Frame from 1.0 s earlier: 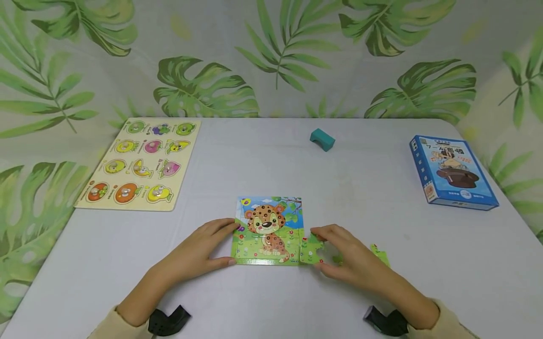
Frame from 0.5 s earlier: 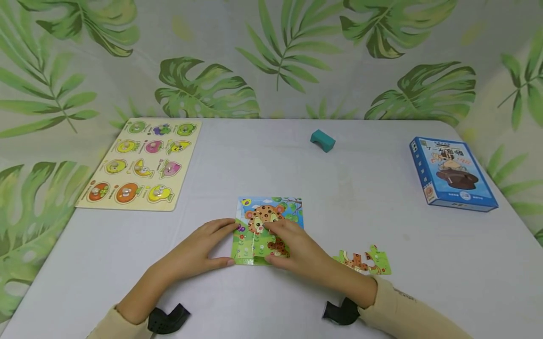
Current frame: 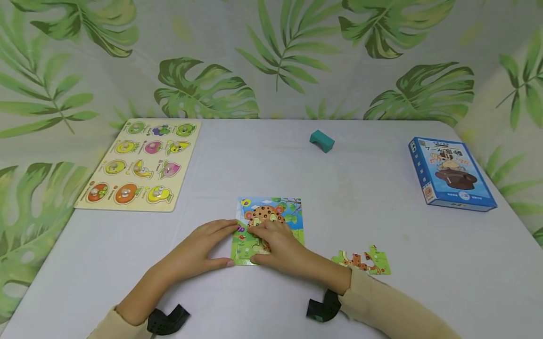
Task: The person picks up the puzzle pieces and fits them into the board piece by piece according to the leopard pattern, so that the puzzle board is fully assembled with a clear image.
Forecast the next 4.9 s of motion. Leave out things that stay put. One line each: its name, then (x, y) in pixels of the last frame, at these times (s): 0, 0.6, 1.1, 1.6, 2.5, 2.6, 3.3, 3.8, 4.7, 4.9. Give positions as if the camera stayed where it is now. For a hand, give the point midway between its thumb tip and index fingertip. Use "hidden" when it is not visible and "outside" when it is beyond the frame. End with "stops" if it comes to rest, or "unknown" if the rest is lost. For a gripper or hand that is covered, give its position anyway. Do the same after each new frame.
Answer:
leopard body puzzle piece: (353, 262) (353, 262) (353, 262) (353, 262) (353, 262) (353, 262) (351, 262) (341, 255) (272, 247) (270, 247)
left hand: (242, 243) (243, 255) (244, 255) unknown
right hand: (253, 243) (251, 244) (263, 242) (333, 236) (356, 253) (355, 254) (353, 261) (344, 255) (274, 247) (273, 247)

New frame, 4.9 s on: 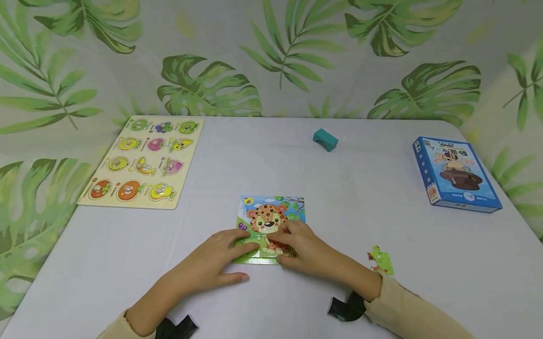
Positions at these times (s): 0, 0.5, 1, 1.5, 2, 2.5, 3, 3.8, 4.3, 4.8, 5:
green puzzle piece with leopard tail: (382, 261) (382, 261) (382, 261) (382, 261) (382, 261) (382, 261) (382, 261) (371, 253) (313, 246) (295, 245) (293, 245)
right hand: (276, 246) (280, 250) (282, 253) (317, 243) (380, 246) (385, 252) (380, 259) (369, 250) (316, 244) (294, 243) (293, 243)

